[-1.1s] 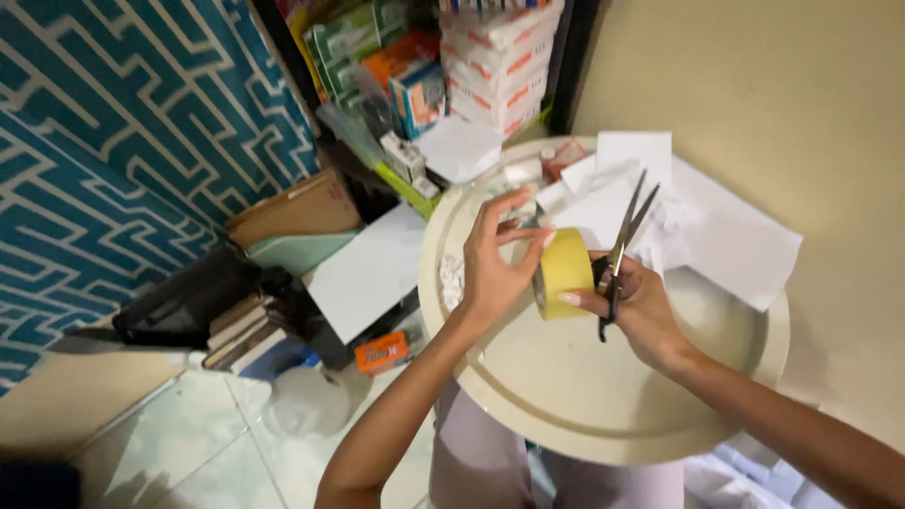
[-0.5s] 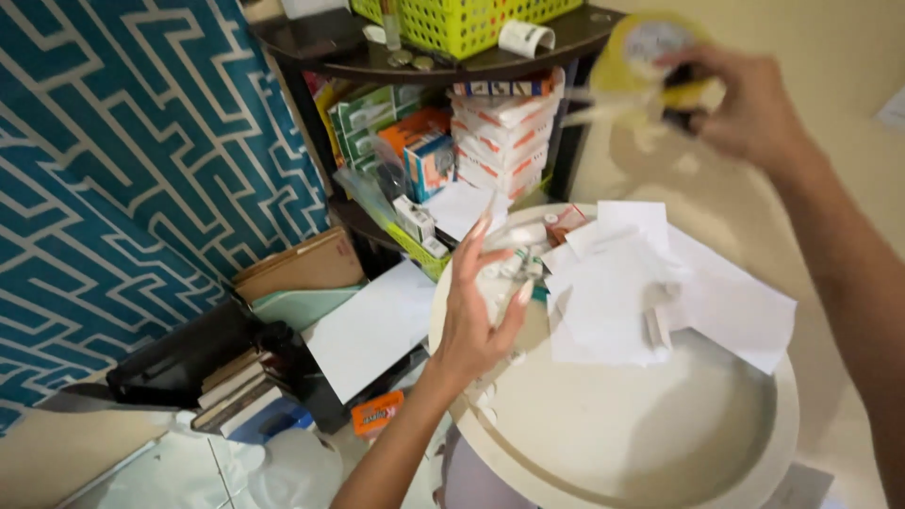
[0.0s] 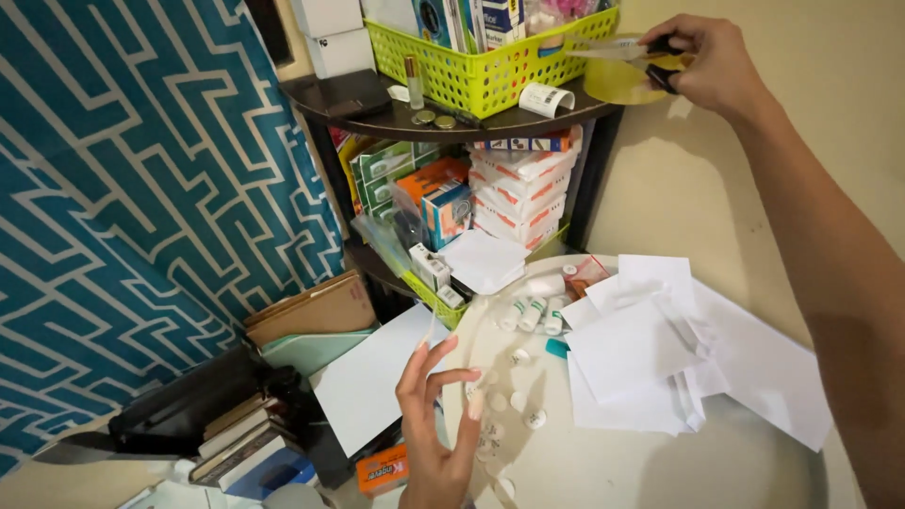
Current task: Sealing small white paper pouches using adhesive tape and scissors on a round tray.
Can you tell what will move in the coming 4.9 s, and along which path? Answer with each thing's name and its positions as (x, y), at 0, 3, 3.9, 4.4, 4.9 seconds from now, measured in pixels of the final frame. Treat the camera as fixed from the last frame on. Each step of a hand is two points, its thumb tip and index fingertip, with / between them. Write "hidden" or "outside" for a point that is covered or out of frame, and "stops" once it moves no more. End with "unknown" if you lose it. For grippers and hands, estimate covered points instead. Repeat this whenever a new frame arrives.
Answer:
white paper pouch: hidden hidden (642, 376) (648, 471) (634, 506)
left hand: (469, 398)/(424, 341) (563, 466)/(551, 403) (580, 508)/(558, 439) outside/(552, 465) outside/(573, 461)
right hand: (646, 80)/(642, 50) (717, 156)/(736, 172) (701, 326)/(700, 307) (585, 436)/(569, 439) (603, 443)/(592, 437)

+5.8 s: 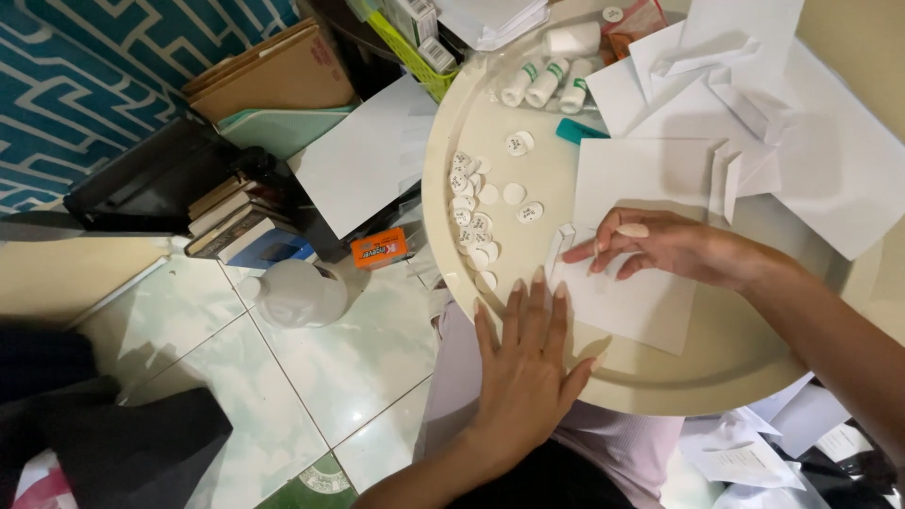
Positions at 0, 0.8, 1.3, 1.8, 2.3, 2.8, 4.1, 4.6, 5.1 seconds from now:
clear tape strip: (600, 243) (572, 243) (556, 271) (548, 272) (548, 273) (550, 272) (548, 273) (551, 259) (551, 252)
left hand: (593, 358)/(560, 289) (596, 356)/(553, 288) (595, 356)/(552, 290) (593, 356)/(555, 290) (589, 357)/(555, 298) (615, 378)/(553, 286) (613, 372)/(548, 284) stops
right hand: (628, 237)/(609, 254) (586, 239)/(581, 251) (561, 255)/(562, 257) (558, 258)/(553, 258) (555, 255)/(552, 259) (556, 256)/(551, 259) (546, 282)/(555, 258) (547, 271)/(562, 228) (556, 225)/(562, 224)

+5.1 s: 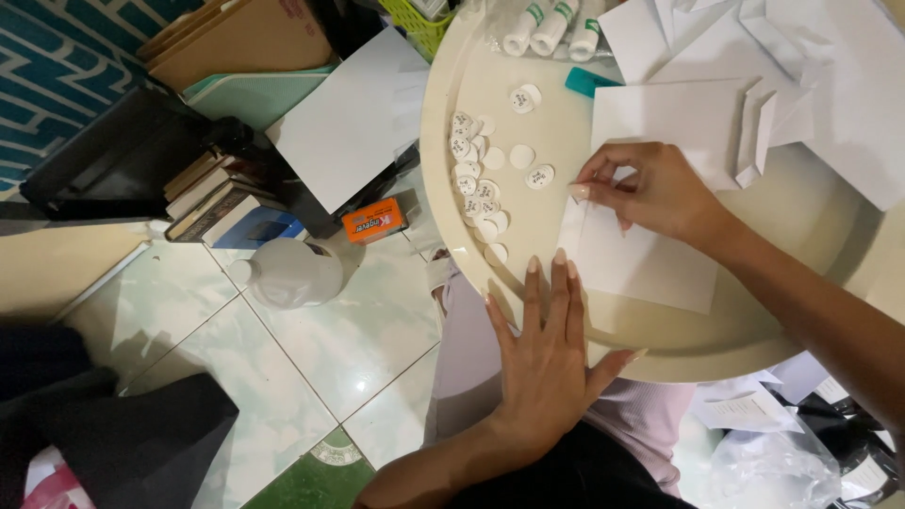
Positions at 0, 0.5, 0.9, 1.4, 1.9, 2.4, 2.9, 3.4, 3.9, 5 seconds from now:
white paper pouch: (639, 257) (639, 253) (638, 263) (642, 283) (666, 311) (719, 315) (710, 265) (635, 161) (621, 188) (584, 186)
left hand: (638, 347)/(572, 266) (633, 346)/(568, 266) (632, 348)/(576, 267) (575, 275)/(580, 255) (622, 275)/(636, 260) (660, 273)/(657, 272) (644, 259)/(610, 287) (578, 212)/(589, 208) (593, 344)/(573, 286) (447, 307)/(450, 307)
right hand: (575, 192)/(581, 191) (589, 194)/(583, 187) (585, 220)/(593, 192) (656, 229)/(645, 217) (727, 259)/(694, 243) (732, 246)/(715, 187) (659, 227)/(648, 219) (715, 252)/(700, 207) (656, 264)/(639, 234) (637, 260)/(597, 233)

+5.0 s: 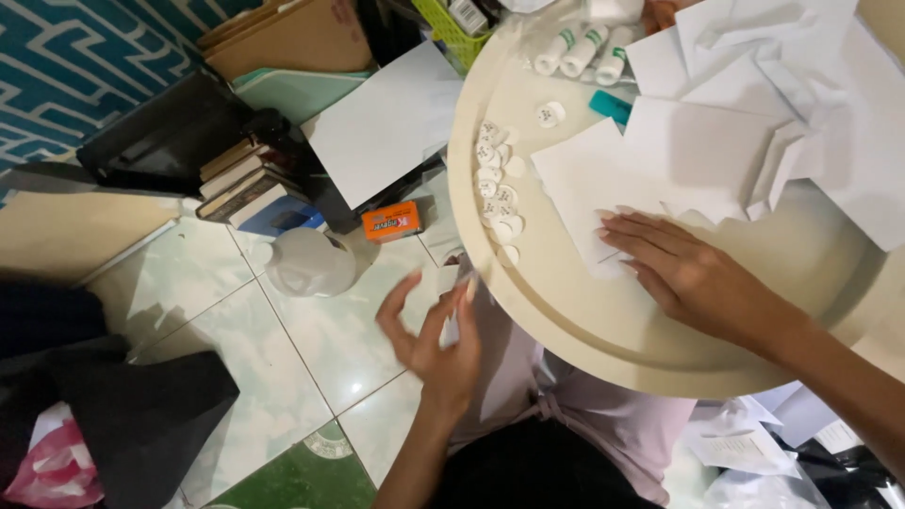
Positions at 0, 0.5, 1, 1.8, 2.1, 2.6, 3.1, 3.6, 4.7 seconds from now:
clear tape strip: hidden (630, 259) (650, 244) (639, 251) (641, 254) (629, 256) (635, 263) (635, 261) (646, 252)
left hand: (457, 288)/(459, 287) (592, 298)/(620, 268) (607, 316)/(588, 249) (650, 356)/(630, 265) (652, 371)/(641, 267) (648, 367)/(632, 273) (649, 373)/(634, 282) (646, 372)/(635, 282) (680, 364)/(636, 262)
right hand: (637, 263)/(602, 235) (658, 271)/(641, 246) (691, 233)/(683, 229) (669, 248)/(659, 244) (664, 247)/(664, 245) (655, 246)/(650, 246) (655, 245)/(645, 250) (647, 247)/(643, 251) (647, 256)/(649, 251)

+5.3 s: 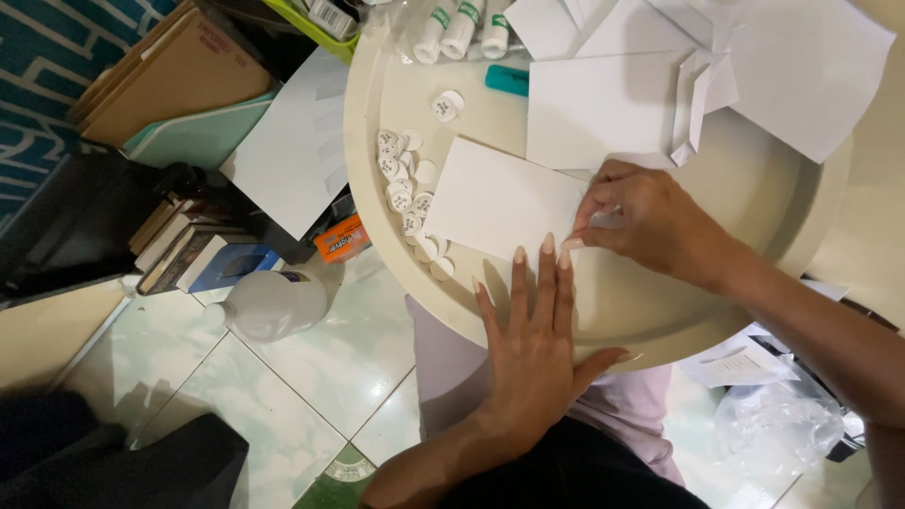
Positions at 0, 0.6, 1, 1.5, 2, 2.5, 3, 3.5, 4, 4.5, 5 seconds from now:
white paper pouch: (505, 201) (501, 203) (499, 205) (488, 196) (474, 193) (533, 198) (604, 284) (590, 370) (491, 246) outside outside
left hand: (633, 349)/(564, 255) (628, 346)/(562, 256) (628, 348)/(561, 257) (564, 289)/(570, 254) (523, 281)/(514, 245) (531, 285)/(560, 254) (562, 271)/(573, 261) (484, 311)/(495, 296) (375, 261)/(365, 246) (340, 348)/(288, 310) (346, 340)/(311, 312)
right hand: (574, 240)/(579, 236) (574, 234)/(609, 204) (571, 232)/(604, 206) (584, 236)/(560, 232) (567, 240)/(530, 216) (588, 254)/(579, 249) (636, 242)/(623, 240) (710, 361)/(613, 199) (618, 267)/(593, 208) outside outside

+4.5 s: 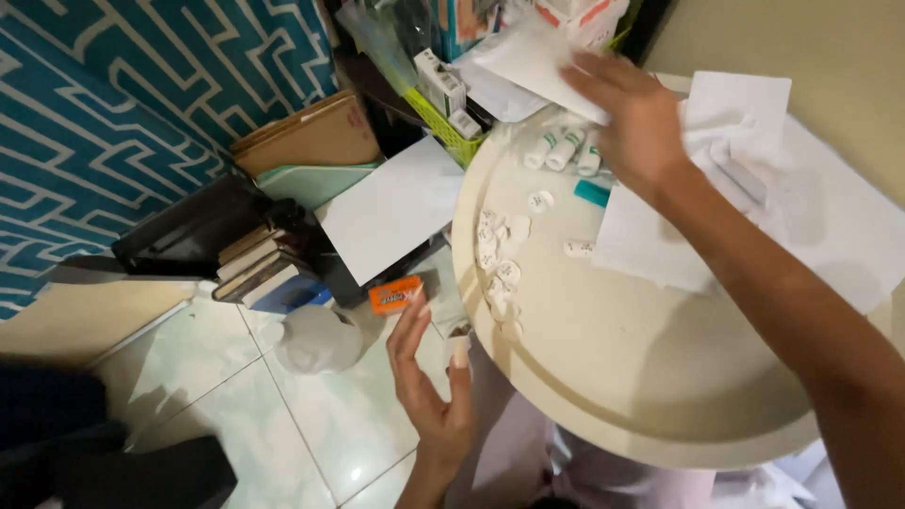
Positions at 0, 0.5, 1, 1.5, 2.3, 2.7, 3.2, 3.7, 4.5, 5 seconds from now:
white paper pouch: (544, 64) (494, 50) (520, 79) (520, 79) (520, 79) (520, 79) (520, 79) (520, 79) hidden hidden
white paper pouch: (648, 243) (648, 243) (648, 243) (663, 230) (651, 323) (633, 335) (638, 337) (638, 326) stops
clear tape strip: hidden (450, 317) (459, 311) (463, 319) (455, 332) (464, 345) (478, 366) (575, 290) (584, 279) (575, 285)
left hand: (456, 340)/(425, 301) (441, 346)/(421, 315) (451, 346)/(430, 320) (466, 364)/(452, 334) (441, 312)/(449, 301) (452, 313)/(449, 312) (501, 351)/(503, 329) (553, 346)/(566, 305) (613, 379)/(574, 305) (607, 370)/(578, 303)
right hand: (610, 106)/(565, 63) (521, 85)/(492, 30) (661, 192)/(664, 135) (739, 255)/(746, 262) (638, 263)/(613, 259) (580, 284)/(570, 272) (592, 315)/(572, 290) (601, 287)/(593, 284) (597, 266)/(593, 272) (585, 269)/(590, 277)

